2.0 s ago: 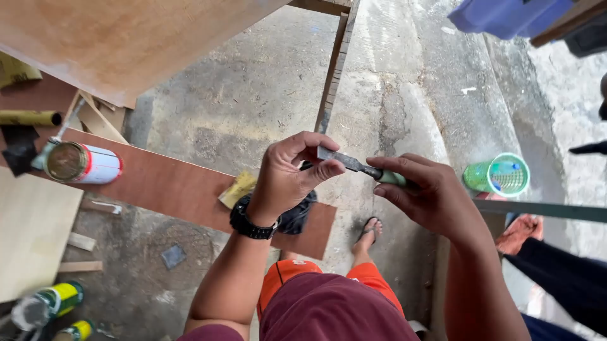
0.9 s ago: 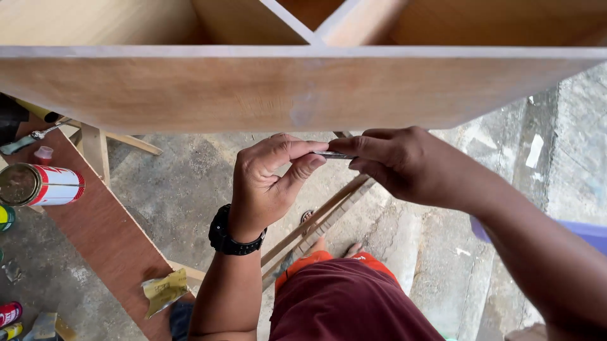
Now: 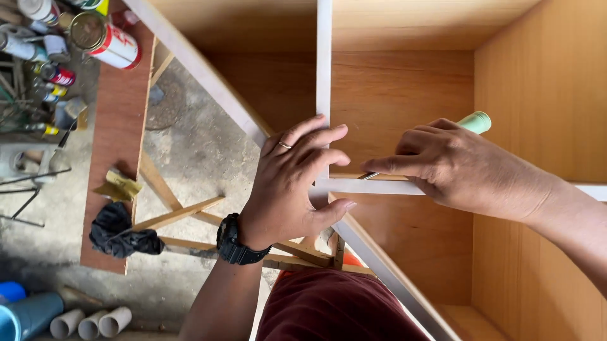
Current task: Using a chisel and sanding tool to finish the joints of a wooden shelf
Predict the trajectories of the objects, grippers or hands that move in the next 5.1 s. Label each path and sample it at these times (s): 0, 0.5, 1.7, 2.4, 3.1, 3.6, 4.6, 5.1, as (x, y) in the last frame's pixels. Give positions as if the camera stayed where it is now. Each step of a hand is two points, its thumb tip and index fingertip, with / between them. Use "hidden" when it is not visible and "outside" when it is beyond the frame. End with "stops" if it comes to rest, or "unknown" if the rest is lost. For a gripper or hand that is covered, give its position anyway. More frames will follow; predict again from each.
chisel with pale green handle: (427, 148) (426, 138) (424, 132) (426, 134) (426, 128) (428, 133) stops
left hand: (351, 201)/(341, 167) (341, 184)/(340, 183) (343, 187)/(347, 144) (345, 246)/(341, 131) (314, 166)/(331, 147) (341, 204)/(333, 147) (326, 171)/(332, 118) (318, 158)/(334, 118)
right hand: (411, 167)/(368, 170) (408, 153)/(366, 166) (398, 156)/(365, 162) (413, 151)/(368, 166) (403, 150)/(369, 165) (392, 161)/(373, 166) stops

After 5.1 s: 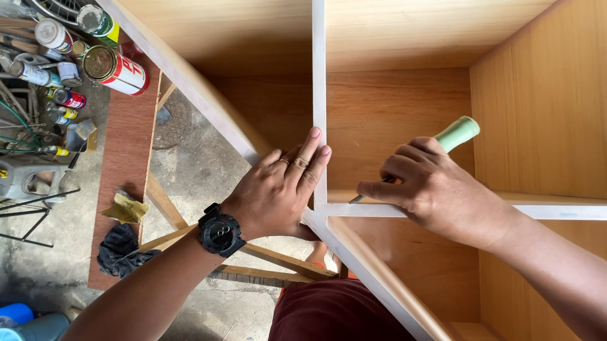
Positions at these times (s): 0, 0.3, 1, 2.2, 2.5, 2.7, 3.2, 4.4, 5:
chisel with pale green handle: (414, 162) (418, 161) (411, 160) (407, 157) (407, 158) (406, 158) (399, 159) (412, 153) (404, 156)
left hand: (314, 186)/(328, 148) (331, 214)/(327, 148) (309, 180)/(328, 149) (306, 185)/(327, 149) (310, 185)/(325, 149) (306, 184)/(325, 148) (329, 212)/(327, 148) (307, 180)/(327, 148) (312, 183)/(327, 148)
right hand: (384, 186)/(364, 190) (387, 183)/(367, 189) (387, 179)/(361, 189) (384, 176)/(360, 188) (380, 176)/(361, 188) (377, 178)/(359, 188) (371, 175)/(351, 186) (383, 177)/(363, 189) (376, 177)/(358, 188)

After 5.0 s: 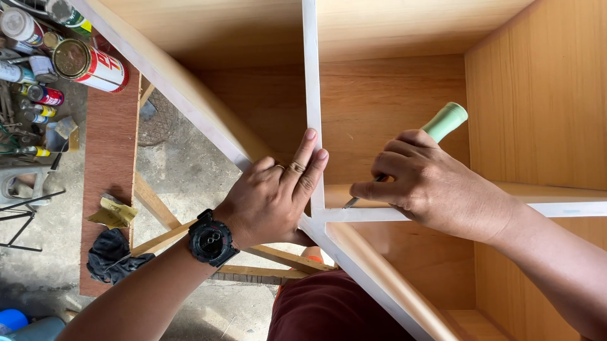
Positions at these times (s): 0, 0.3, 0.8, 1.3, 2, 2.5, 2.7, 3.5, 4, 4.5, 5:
chisel with pale green handle: (405, 158) (410, 157) (405, 158) (411, 157) (412, 156) (410, 158) (409, 158) (402, 156) (392, 157) (426, 156) (419, 153)
left hand: (309, 189)/(324, 152) (309, 190)/(324, 151) (307, 187)/(324, 152) (324, 209)/(323, 152) (305, 186)/(324, 152) (302, 183)/(324, 152) (303, 184)/(325, 152) (301, 184)/(325, 152) (305, 184)/(325, 151) (307, 185)/(324, 152) (301, 184)/(323, 152)
right hand: (376, 181)/(358, 194) (380, 186)/(359, 194) (373, 182)/(357, 194) (378, 181)/(363, 194) (379, 187)/(362, 193) (381, 181)/(361, 193) (378, 181)/(362, 194) (377, 178)/(353, 195) (358, 185)/(338, 193) (392, 184)/(376, 194) (391, 181)/(370, 195)

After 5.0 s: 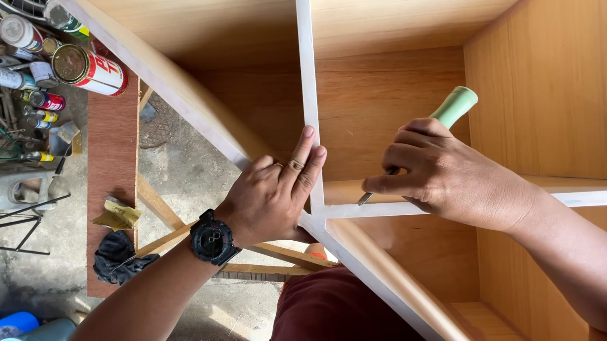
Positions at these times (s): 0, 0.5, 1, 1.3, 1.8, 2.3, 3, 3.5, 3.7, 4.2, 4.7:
chisel with pale green handle: (417, 148) (417, 147) (411, 147) (412, 146) (405, 146) (399, 145) (397, 146) (413, 152) (411, 154) (410, 134) (414, 135)
left hand: (301, 181)/(321, 149) (304, 179)/(323, 149) (307, 183)/(322, 147) (300, 181)/(321, 147) (299, 180)/(324, 147) (301, 179)/(322, 146) (301, 177)/(322, 146) (303, 182)/(325, 147) (325, 256)/(338, 176) (341, 241)/(340, 194) (337, 223)/(344, 185)
right hand: (390, 176)/(369, 190) (388, 180)/(368, 190) (386, 179)/(364, 188) (386, 179)/(364, 188) (374, 174)/(359, 186) (370, 167)/(354, 186) (368, 172)/(350, 187) (375, 172)/(357, 165) (375, 171)/(361, 156) (372, 146)/(360, 136) (375, 148)/(367, 143)

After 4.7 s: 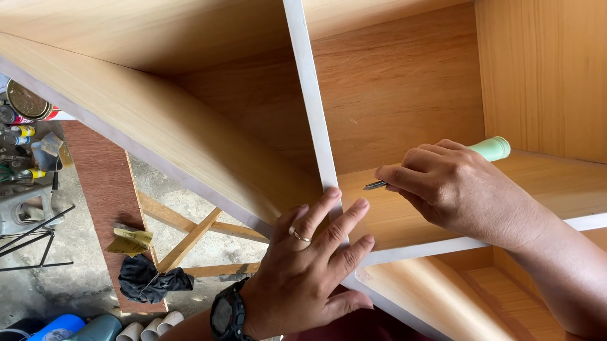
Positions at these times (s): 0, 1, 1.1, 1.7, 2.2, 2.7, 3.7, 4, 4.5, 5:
chisel with pale green handle: (438, 167) (416, 199) (426, 195) (419, 198) (423, 203) (415, 204) (459, 219) (524, 304) outside outside
left hand: (375, 307)/(369, 242) (374, 316)/(347, 216) (373, 314)/(346, 215) (373, 316)/(346, 215) (373, 321)/(349, 217) (370, 315)/(345, 216) (367, 303)/(344, 219) (365, 317)/(361, 258) (359, 332)/(357, 318) (338, 287)/(293, 230)
right hand: (395, 181)/(385, 179) (386, 230)/(366, 247) (396, 229)/(377, 248) (384, 229)/(369, 249) (383, 232)/(368, 250) (371, 237)/(365, 251) (415, 227)/(393, 238) (446, 294)/(434, 264) outside outside

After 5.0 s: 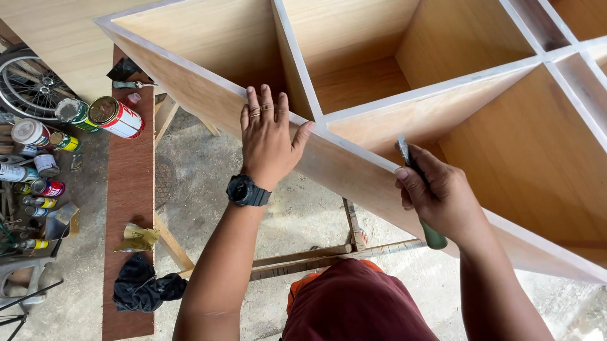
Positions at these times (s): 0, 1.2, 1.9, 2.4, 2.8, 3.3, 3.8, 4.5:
chisel with pale green handle: (421, 194) (428, 213) (467, 188) (452, 169) (445, 195) (459, 227) (474, 223) (554, 174)
left hand: (312, 123)/(282, 97) (346, 143)/(349, 139) (339, 145)/(339, 132) (364, 122)/(356, 111) (404, 142)/(386, 114) (359, 154)/(335, 113) (404, 167)/(381, 130) (484, 175)/(461, 151)
right hand: (402, 170)/(395, 165) (414, 188)/(409, 172) (456, 173)/(455, 147) (444, 156)/(438, 137) (431, 175)/(428, 170) (443, 198)/(439, 191) (456, 194)/(452, 201) (566, 134)/(555, 116)

